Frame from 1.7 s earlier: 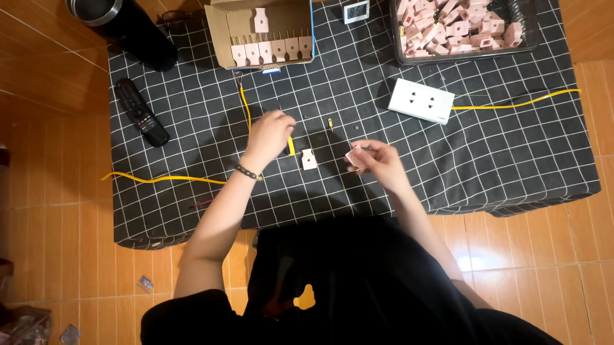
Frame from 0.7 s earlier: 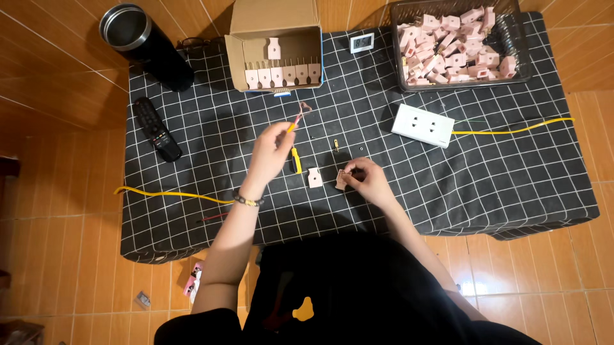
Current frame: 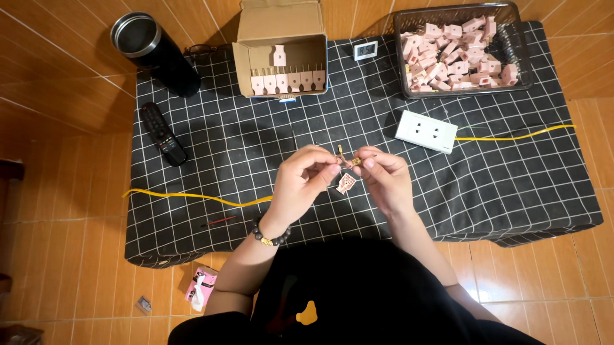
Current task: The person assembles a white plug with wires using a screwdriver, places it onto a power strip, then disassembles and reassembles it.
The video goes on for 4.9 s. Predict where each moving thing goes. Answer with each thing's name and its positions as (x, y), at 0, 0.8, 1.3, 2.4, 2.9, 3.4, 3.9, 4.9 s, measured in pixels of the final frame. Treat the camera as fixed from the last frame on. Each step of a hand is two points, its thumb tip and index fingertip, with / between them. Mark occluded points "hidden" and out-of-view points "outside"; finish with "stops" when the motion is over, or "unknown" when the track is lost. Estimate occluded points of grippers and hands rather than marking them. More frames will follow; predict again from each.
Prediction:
yellow-handled screwdriver: (298, 158) (298, 158) (298, 158) (298, 158) (298, 158) (298, 158) (298, 158) (275, 148)
yellow cable with stripped ends: (236, 205) (237, 208) (237, 215) (236, 216) (230, 226) (232, 217) (235, 209) (247, 210)
brass plug prong: (355, 162) (352, 174) (349, 185) (350, 198) (349, 195) (352, 201) (353, 186) (353, 182)
left hand: (337, 165)/(338, 162) (344, 182)/(341, 170) (343, 189)/(347, 170) (344, 190)/(349, 190) (341, 190)/(346, 194) (346, 202)/(345, 201) (345, 188)/(343, 189) (262, 156)/(273, 146)
right hand: (365, 160)/(361, 152) (351, 180)/(359, 173) (347, 188)/(354, 187) (350, 200)/(352, 202) (352, 195)/(356, 196) (353, 196)/(360, 192) (356, 186)/(359, 179) (352, 184)/(360, 178)

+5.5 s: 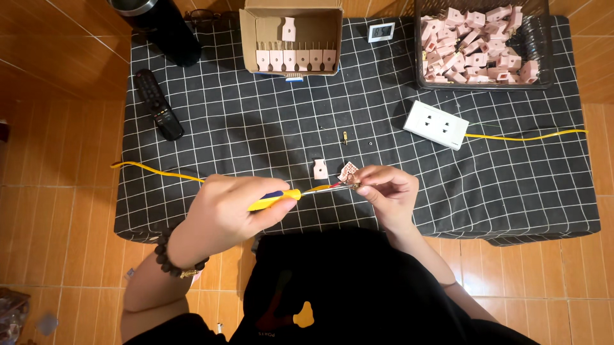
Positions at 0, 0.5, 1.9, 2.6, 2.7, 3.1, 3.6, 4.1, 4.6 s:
yellow-handled screwdriver: (288, 196) (300, 199) (294, 178) (268, 147) stops
yellow cable with stripped ends: (200, 180) (199, 182) (189, 180) (246, 200) (223, 189) (232, 195) stops
brass plug prong: (356, 185) (356, 185) (353, 184) (356, 173) (354, 175) (352, 177) (351, 181) (347, 184) (346, 181)
left hand: (288, 201)/(285, 193) (306, 204)/(276, 212) (313, 189)/(327, 166) (274, 151)/(275, 141) (296, 152)/(301, 146) (344, 175)/(345, 174) (346, 175)/(346, 175) (341, 169)/(343, 167) (332, 171)/(333, 170)
right hand: (356, 189)/(365, 184) (357, 190)/(365, 184) (356, 189)/(363, 182) (364, 168)/(359, 166) (361, 169)/(358, 167) (358, 171)/(357, 167) (352, 179)/(356, 171) (342, 189)/(353, 179) (343, 190)/(353, 183)

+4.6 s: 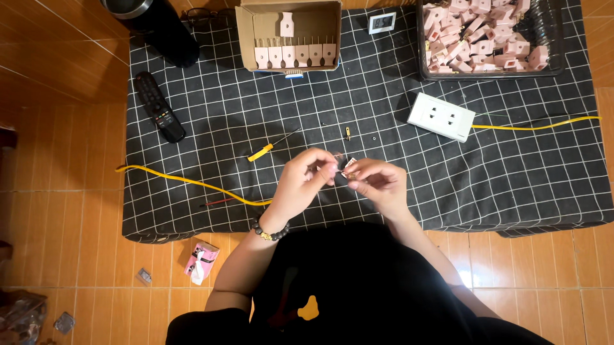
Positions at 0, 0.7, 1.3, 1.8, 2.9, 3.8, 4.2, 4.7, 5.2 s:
brass plug prong: (349, 176) (337, 174) (357, 177) (356, 175) (361, 179) (362, 188) (359, 188) (356, 198) (361, 183)
brass plug prong: (348, 132) (350, 130) hidden hidden (356, 139) (357, 163) (354, 166) (355, 174) (353, 166)
left hand: (335, 167)/(336, 166) (313, 169)/(315, 168) (333, 171)/(334, 171) (335, 169)/(336, 169) (338, 171)/(340, 171) (344, 172)/(347, 171) (343, 172)/(347, 171) (343, 180)/(348, 183) (343, 174)/(346, 171)
right hand: (347, 185)/(357, 178) (347, 134)/(355, 129) (354, 133)/(355, 132) (351, 143)/(348, 134) (352, 146)/(349, 143) (359, 164)/(354, 161) (358, 165)/(352, 160) (355, 168)/(350, 166) (354, 157)/(349, 155)

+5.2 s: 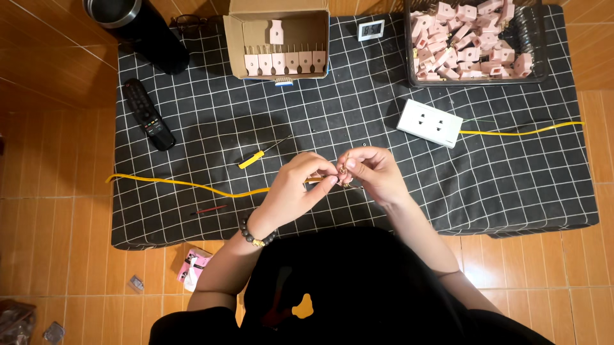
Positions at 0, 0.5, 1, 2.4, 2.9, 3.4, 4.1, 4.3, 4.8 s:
yellow-handled screwdriver: (258, 155) (258, 155) (258, 155) (286, 184) (291, 188) (287, 182) (303, 186) (302, 175) (299, 179)
yellow cable with stripped ends: (228, 195) (227, 196) (227, 198) (196, 182) (194, 183) (191, 184) (200, 187) (189, 188) (189, 186)
left hand: (333, 179)/(336, 175) (341, 174)/(333, 169) (326, 172)/(327, 170) (282, 190)/(290, 182) (284, 191)/(294, 186) (282, 188)/(289, 180) (283, 193)/(341, 189) (293, 186)/(329, 146) (301, 182)/(325, 143)
right hand: (344, 161)/(339, 159) (340, 163)/(339, 159) (337, 175)/(340, 168) (353, 169)/(359, 164) (352, 171)/(357, 166) (348, 174)/(354, 169) (351, 178)/(355, 174) (347, 177)/(353, 174) (346, 179)/(351, 176)

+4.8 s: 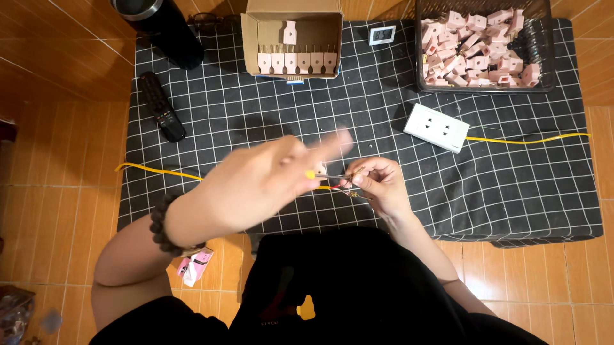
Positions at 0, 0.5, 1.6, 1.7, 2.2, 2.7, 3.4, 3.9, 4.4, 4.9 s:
yellow-handled screwdriver: (309, 174) (300, 164) (256, 150) stops
yellow cable with stripped ends: (200, 178) (275, 190) (234, 186) (233, 186) (237, 186) (265, 191) (250, 190) (255, 183) (278, 198) (250, 194)
pink plug shell half with ribbed interior: (350, 177) (350, 177) (350, 177) (350, 177) (350, 177) (352, 176) (354, 174) (353, 176) (359, 173) (367, 168)
brass plug prong: (357, 196) (359, 193) (355, 165) (361, 162) (362, 150) hidden hidden hidden hidden (361, 169)
brass plug prong: (351, 176) (354, 172) (354, 157) (353, 151) (352, 143) hidden hidden hidden hidden hidden
left hand: (310, 179)/(337, 139) (301, 163)/(324, 148) (343, 171)/(348, 174) (343, 165)/(350, 167) (347, 161)/(353, 159) (343, 161)/(358, 164) (335, 154)/(331, 153) (344, 160)/(338, 159) (400, 178)/(389, 180) (353, 161)/(359, 161)
right hand: (353, 180)/(358, 177) (355, 175)/(357, 172) (362, 153)/(358, 147) (373, 150)/(363, 139) (350, 158)/(349, 150) (338, 170)/(335, 167) (345, 177)/(358, 161) (346, 181)/(356, 158) (351, 181)/(355, 165) (352, 177)/(354, 156)

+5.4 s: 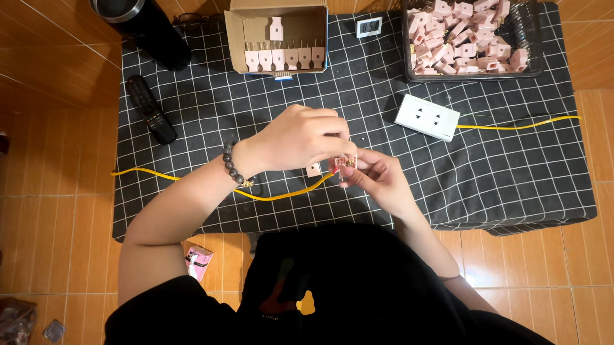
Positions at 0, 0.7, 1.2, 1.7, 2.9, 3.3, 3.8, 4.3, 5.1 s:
yellow cable with stripped ends: (242, 193) (239, 196) (240, 197) (243, 200) (233, 194) (253, 208) (241, 206) (239, 210) (239, 214)
pink plug shell half with ribbed interior: (347, 163) (343, 166) (342, 171) (343, 176) (352, 149) (347, 160) (342, 172) (340, 176) (342, 184)
brass plug prong: (351, 160) (346, 165) (347, 166) (348, 171) (364, 136) (356, 143) (346, 153) (344, 157) (342, 165)
brass plug prong: hidden hidden hidden hidden (348, 135) hidden hidden hidden (334, 174)
left hand: (347, 151)/(347, 152) (344, 152)/(341, 154) (344, 155)/(339, 159) (344, 158)/(337, 160) (342, 179)/(341, 187) (329, 150)/(340, 152) (335, 146)/(328, 154) (332, 147)/(325, 159) (329, 162)/(332, 177)
right hand: (341, 170)/(336, 150) (343, 177)/(333, 157) (340, 172)/(335, 159) (337, 175)/(331, 164) (360, 141)/(349, 132) (354, 150)/(343, 140) (343, 160)/(332, 152) (342, 165)/(331, 157) (342, 172)/(328, 167)

